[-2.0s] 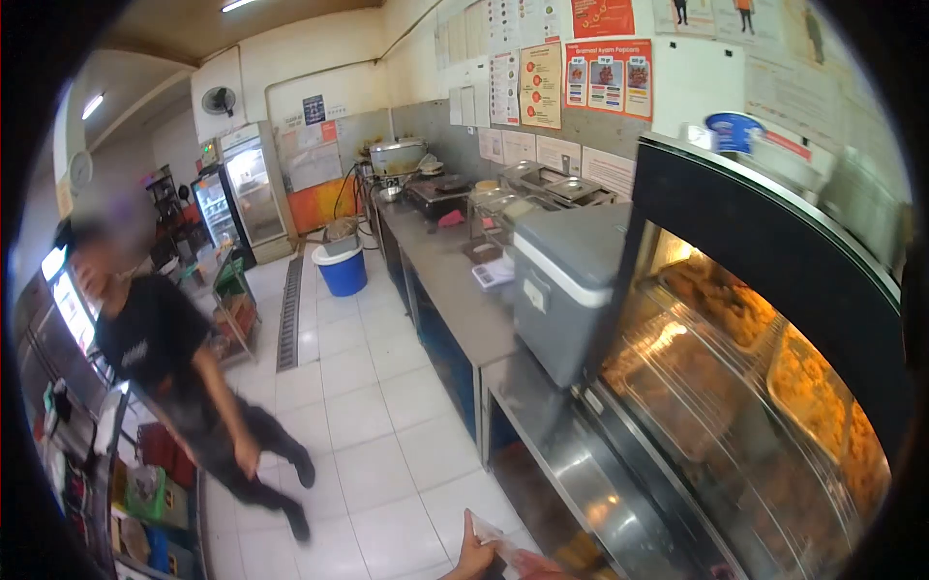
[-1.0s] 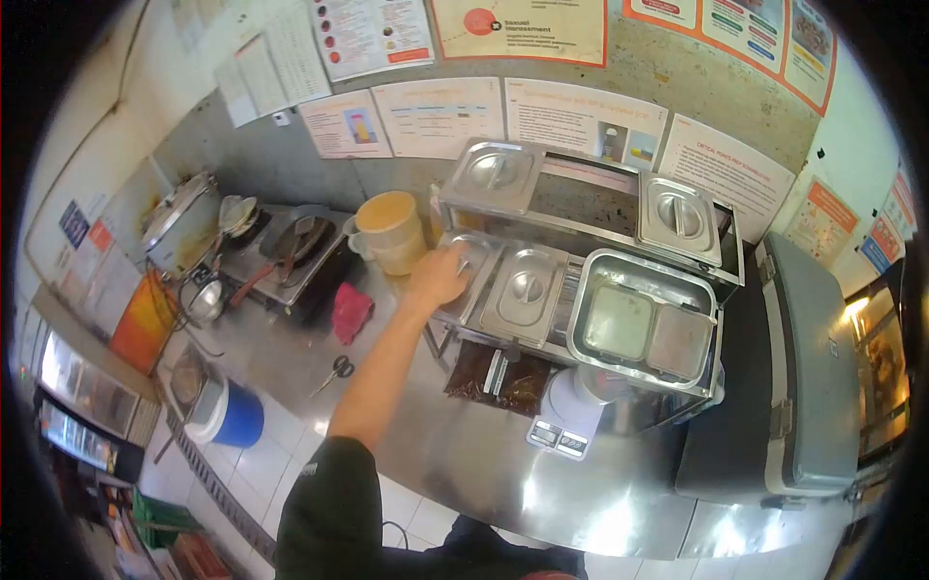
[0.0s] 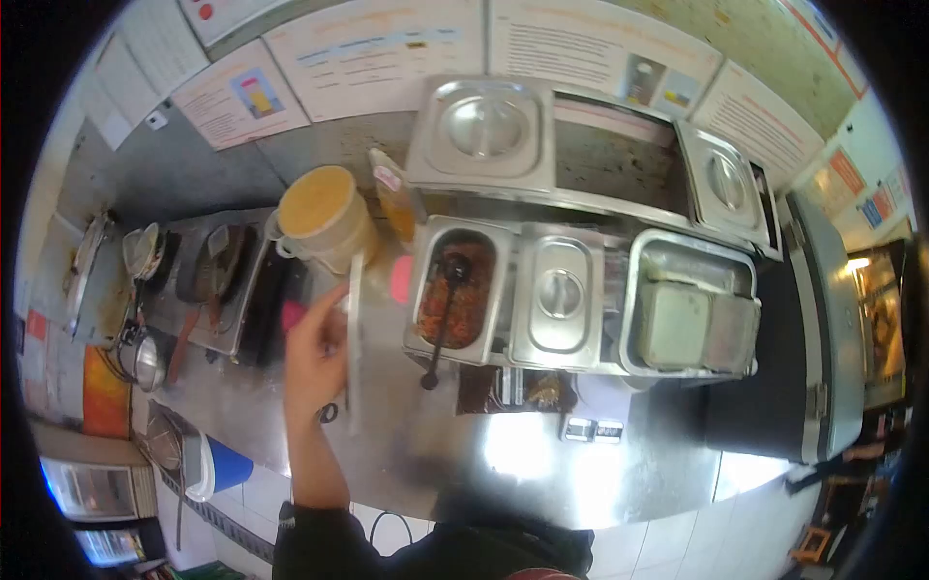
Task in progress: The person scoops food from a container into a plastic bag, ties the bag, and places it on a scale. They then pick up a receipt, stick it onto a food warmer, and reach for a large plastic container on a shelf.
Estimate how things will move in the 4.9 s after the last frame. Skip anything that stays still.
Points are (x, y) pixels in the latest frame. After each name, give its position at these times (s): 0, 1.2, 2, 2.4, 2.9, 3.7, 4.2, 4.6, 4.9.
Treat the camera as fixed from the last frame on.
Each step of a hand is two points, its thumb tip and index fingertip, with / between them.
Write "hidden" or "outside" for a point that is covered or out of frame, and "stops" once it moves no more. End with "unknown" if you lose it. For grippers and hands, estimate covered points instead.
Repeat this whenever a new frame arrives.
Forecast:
small steel pan lid: (356, 341) (456, 467) stops
pack of clear plastic bags: (639, 369) (639, 369) (653, 363) (687, 437) (717, 522) (711, 554) (614, 566) outside outside
left hand: (354, 329)/(351, 281) (464, 455)/(455, 436) (657, 377)/(655, 365) (695, 439)/(693, 426) (717, 517)/(718, 503) (706, 554)/(708, 537) (575, 501)/(587, 494) (543, 579)/(549, 569) outside
right hand: (596, 539)/(592, 538) outside/(562, 575) (603, 563)/(585, 560) (676, 568)/(669, 563) (712, 537)/(716, 516) (701, 560)/(705, 539) outside outside outside

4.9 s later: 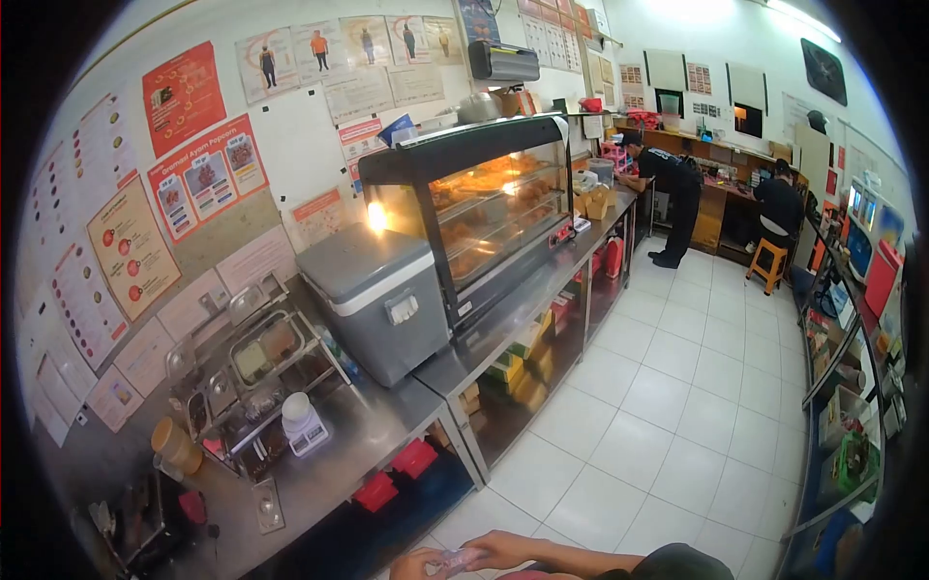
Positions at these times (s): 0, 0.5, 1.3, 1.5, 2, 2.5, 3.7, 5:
pack of clear plastic bags: (457, 558) (546, 525) (427, 575) (397, 574) (365, 463) hidden (353, 434) (353, 434)
small clear plastic bag: hidden hidden hidden hidden outside (282, 533) (267, 539) hidden
left hand: (445, 560)/(444, 551) (542, 522)/(536, 516) outside outside outside (278, 536)/(279, 537) (266, 536)/(269, 534) (315, 539)/(319, 540)
right hand: (470, 566)/(461, 555) (563, 526)/(551, 517) outside (408, 565)/(405, 571) (357, 475)/(361, 472) (286, 537)/(290, 538) (261, 532)/(266, 531) (300, 530)/(309, 534)

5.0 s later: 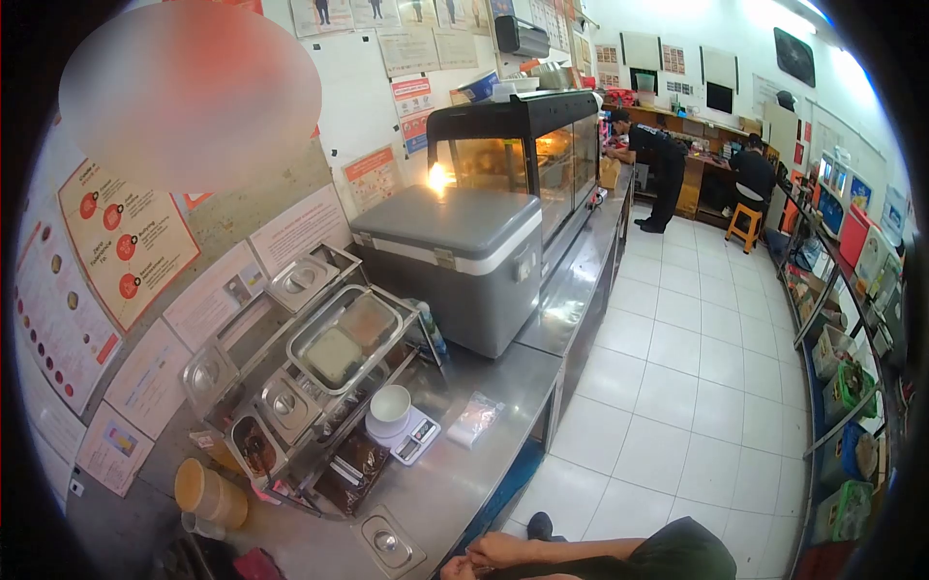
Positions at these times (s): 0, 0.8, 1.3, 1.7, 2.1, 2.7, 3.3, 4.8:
small clear plastic bag: hidden (477, 544) (455, 552) (450, 558) (431, 576) (374, 536) (336, 551) (329, 559)
left hand: (471, 556)/(470, 555) (475, 551)/(468, 550) (453, 545)/(450, 546) (441, 566)/(425, 560) outside/(449, 578) (390, 537)/(381, 529) (341, 552)/(335, 544) (331, 551)/(328, 543)
right hand: (470, 552)/(477, 552) (490, 548)/(490, 542) (454, 546)/(446, 542) (458, 553)/(449, 540) outside (377, 525)/(363, 527) (355, 493)/(352, 490) (281, 482)/(263, 470)

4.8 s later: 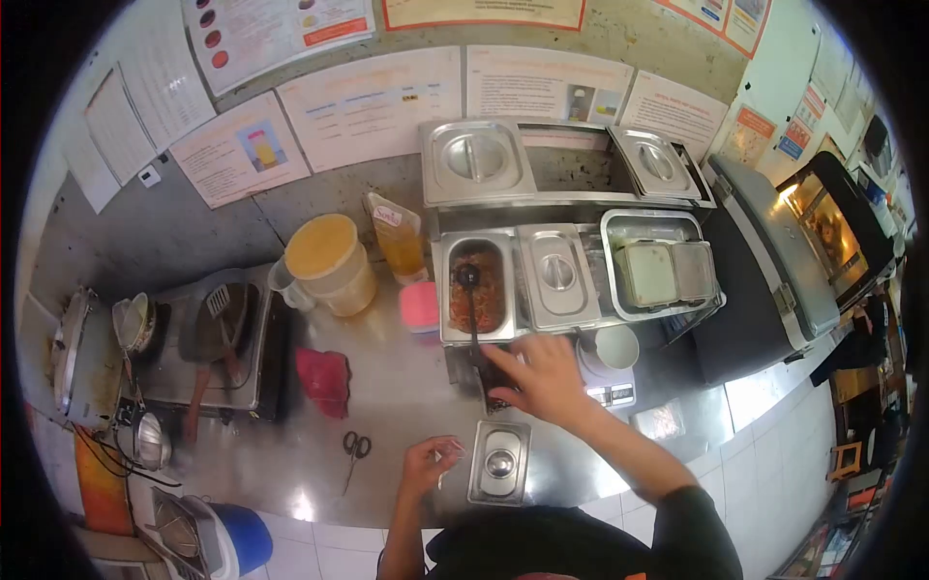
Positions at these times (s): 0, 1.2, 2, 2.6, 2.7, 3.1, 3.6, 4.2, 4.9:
small clear plastic bag: (444, 458) (431, 462) (436, 458) (436, 377) (437, 356) (457, 292) (470, 286) (467, 268) (471, 263)
black long-handled spoon: (472, 312) (491, 289) (505, 302) (532, 293) (535, 285) (547, 256) (545, 265) (533, 274) (529, 264)
left hand: (457, 454)/(456, 440) (439, 457)/(438, 443) (444, 457)/(443, 440) (432, 383)/(429, 357) (437, 358)/(432, 330) (464, 292)/(453, 264) (473, 276)/(469, 251) (471, 265)/(473, 247) (480, 273)/(476, 246)
right hand: (500, 376)/(497, 351) (500, 275)/(495, 285) (532, 283)/(513, 294) (590, 301)/(564, 296) (596, 294)/(570, 289) (619, 267)/(589, 263) (618, 277)/(584, 268) (594, 302)/(567, 294) (577, 300)/(562, 290)

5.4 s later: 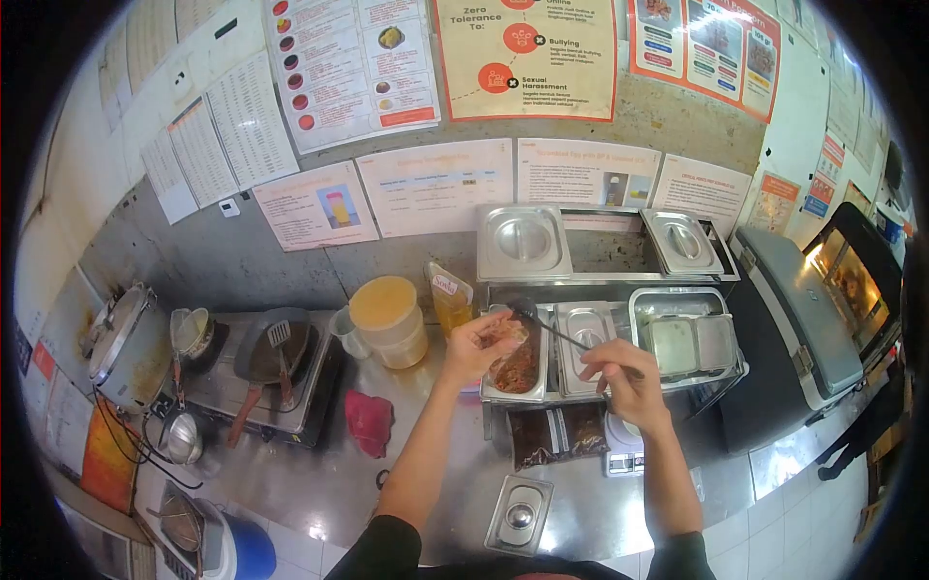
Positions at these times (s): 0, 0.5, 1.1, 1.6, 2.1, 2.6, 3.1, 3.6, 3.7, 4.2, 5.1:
small clear plastic bag: (508, 336) (502, 348) (512, 414) (563, 461) (577, 486) (590, 486) (594, 492) (609, 471) (618, 469) (631, 480) (638, 482)
black long-handled spoon: (560, 335) (535, 373) (446, 451) (446, 451) (446, 451) (437, 442) (469, 409) (514, 390) stops
left hand: (513, 341)/(508, 311) (505, 340)/(494, 305) (514, 405)/(503, 365) (556, 465)/(553, 438) (447, 473)/(436, 459) (428, 449)/(422, 434) (465, 401)/(466, 393) (507, 401)/(512, 379) (551, 461)/(550, 446) (638, 482)/(638, 464) (651, 496)/(658, 477)
right hand: (603, 361)/(588, 352) (562, 354)/(588, 305) (553, 429)/(557, 412) (591, 469)/(594, 461) (594, 484)/(595, 481) (608, 479)/(611, 473) (603, 481)/(604, 477) (634, 467)/(637, 460) (644, 464)/(644, 457) (659, 479)/(660, 472) (665, 473)/(665, 469)

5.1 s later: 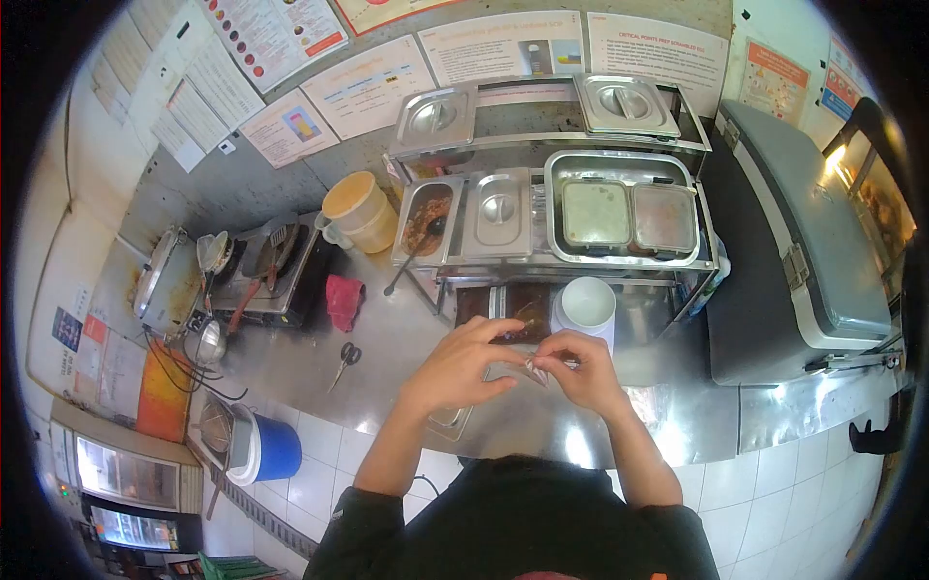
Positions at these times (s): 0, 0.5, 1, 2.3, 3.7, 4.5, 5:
small clear plastic bag: (528, 367) (521, 362) (528, 347) (576, 308) (550, 324) (469, 365) (426, 373)
left hand: (511, 380)/(524, 359) (490, 373)/(511, 335) (517, 344)/(503, 281) (386, 366)/(374, 356) (489, 365)/(484, 336) (447, 358)/(449, 349) (416, 364)/(416, 358)
right hand: (540, 358)/(541, 352) (546, 351)/(546, 346) (548, 327)/(547, 305) (621, 363)/(621, 353) (564, 310)/(559, 311) (468, 349)/(468, 349) (424, 364)/(423, 359)

